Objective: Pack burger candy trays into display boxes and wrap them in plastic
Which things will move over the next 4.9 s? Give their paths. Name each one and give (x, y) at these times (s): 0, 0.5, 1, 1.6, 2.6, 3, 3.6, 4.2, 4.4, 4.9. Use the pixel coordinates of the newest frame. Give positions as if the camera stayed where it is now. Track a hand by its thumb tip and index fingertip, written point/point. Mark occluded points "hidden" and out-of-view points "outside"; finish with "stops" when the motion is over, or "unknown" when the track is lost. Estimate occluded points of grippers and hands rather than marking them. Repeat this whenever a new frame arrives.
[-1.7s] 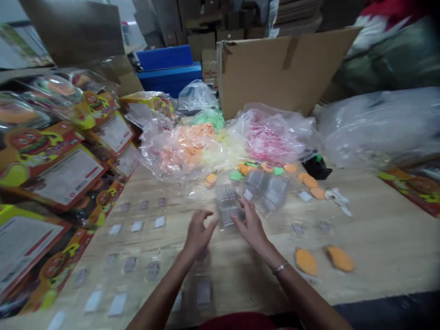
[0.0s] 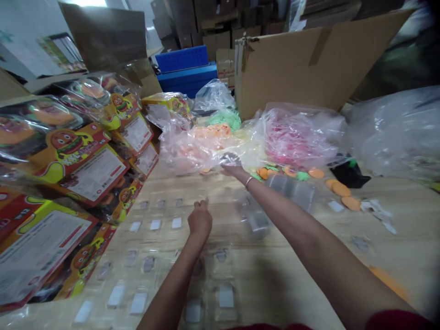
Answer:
stack of clear plastic trays: (253, 214) (253, 206) (249, 202) (255, 206) (260, 205) (258, 204) (281, 202) (277, 246) (281, 273) (237, 251)
clear plastic tray: hidden hidden (229, 210) (216, 206) (212, 214) stops
clear plastic tray: hidden hidden hidden hidden (235, 204) (232, 217) stops
left hand: (202, 210)/(205, 205) (251, 213)/(247, 219) (222, 211)/(221, 219) (227, 215)/(226, 210) (241, 214)/(238, 201) (254, 217)/(249, 206) (269, 207)/(256, 195) (294, 256)/(291, 251) (303, 282)/(296, 275) (257, 259)/(255, 249)
right hand: (209, 169)/(211, 164) (256, 207)/(258, 194) (250, 205)/(248, 192) (251, 182)/(245, 176) (277, 213)/(268, 197) (278, 214)/(270, 199) (307, 212)/(299, 195) (294, 272)/(290, 256) (301, 299)/(293, 280) (313, 296)/(305, 281)

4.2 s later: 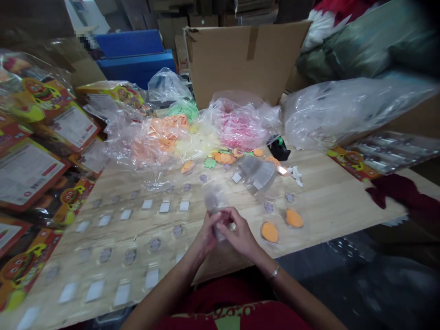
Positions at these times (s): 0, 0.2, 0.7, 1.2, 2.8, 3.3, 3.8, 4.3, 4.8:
stack of clear plastic trays: (217, 213) (219, 232) (185, 225) (191, 218) (202, 201) (215, 205) (220, 186) (214, 188) (205, 199)
stack of clear plastic trays: (256, 171) (256, 171) (256, 171) (256, 169) (250, 164) (293, 168) (343, 174) (339, 170) (330, 155)
left hand: (221, 214)/(224, 213) (225, 230)/(226, 229) (193, 222)/(197, 217) (191, 214)/(199, 209) (204, 198)/(207, 193) (215, 198)/(222, 197) (221, 179)/(223, 177) (216, 181)/(220, 179) (207, 195)/(208, 191)
right hand: (220, 225)/(220, 215) (222, 241)/(220, 231) (232, 238)/(229, 230) (243, 185)/(247, 173) (240, 163)/(238, 150) unknown

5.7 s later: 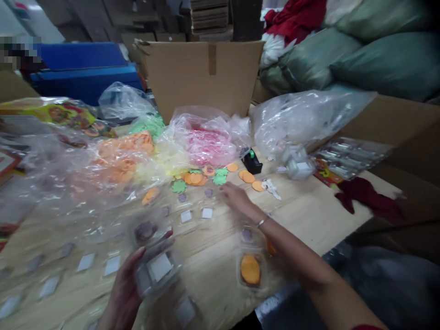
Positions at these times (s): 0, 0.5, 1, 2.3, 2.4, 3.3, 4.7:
stack of clear plastic trays: (155, 256) (180, 235) (168, 252) (151, 329) outside (205, 298) (212, 235)
clear tray with orange bun candy: (270, 245) (270, 245) (270, 245) (270, 245) (276, 241) (260, 261) (266, 259)
orange bun candy slice: (258, 186) (255, 185) (241, 186) (241, 176) stops
left hand: (149, 246)/(164, 235) (175, 226)/(186, 218) (163, 240)/(175, 232) (158, 318)/(169, 297) (155, 320)/(166, 299) (219, 296)/(218, 279) (227, 233)/(222, 231)
right hand: (225, 194)/(222, 192) (254, 187)/(255, 185) (243, 183)/(244, 183) (212, 292)/(216, 287) (255, 249)/(254, 241) (247, 280)/(244, 266) (213, 265)/(219, 257)

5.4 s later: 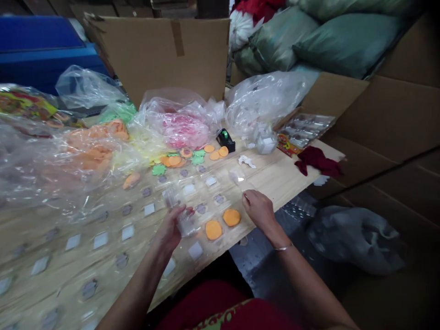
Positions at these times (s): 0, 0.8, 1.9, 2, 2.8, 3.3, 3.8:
stack of clear plastic trays: (180, 212) (189, 213) (191, 211) (186, 212) (206, 214) (189, 212) (183, 215)
clear plastic tray: (239, 186) (237, 194) (246, 198) stops
clear plastic tray: hidden hidden (207, 184) (237, 180) (267, 182) stops
left hand: (186, 206)/(184, 207) (198, 203)/(193, 203) (200, 199)/(193, 195) (195, 201)/(186, 196) (214, 204)/(205, 200) (200, 202)/(190, 196) (194, 202)/(184, 196)
right hand: (244, 197)/(242, 201) (230, 186)/(229, 190) (218, 194)/(216, 192) (245, 185)/(241, 181) (215, 217)/(213, 219) (258, 154)/(253, 152) (260, 153)/(255, 156)

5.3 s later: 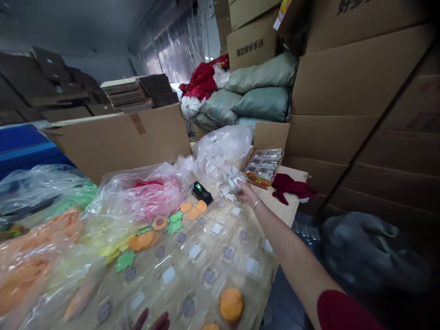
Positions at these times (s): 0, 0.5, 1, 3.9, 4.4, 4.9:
clear plastic tray: hidden hidden hidden (235, 174) (252, 190) (258, 196)

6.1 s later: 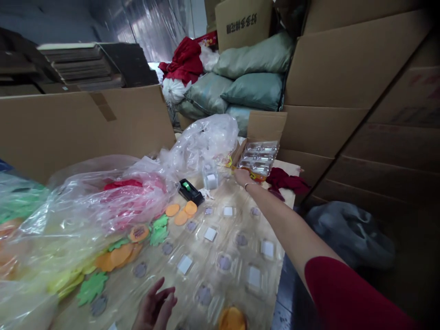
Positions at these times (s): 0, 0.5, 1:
right hand: (232, 176)/(235, 173) (221, 169)/(224, 167) (217, 174)/(216, 178)

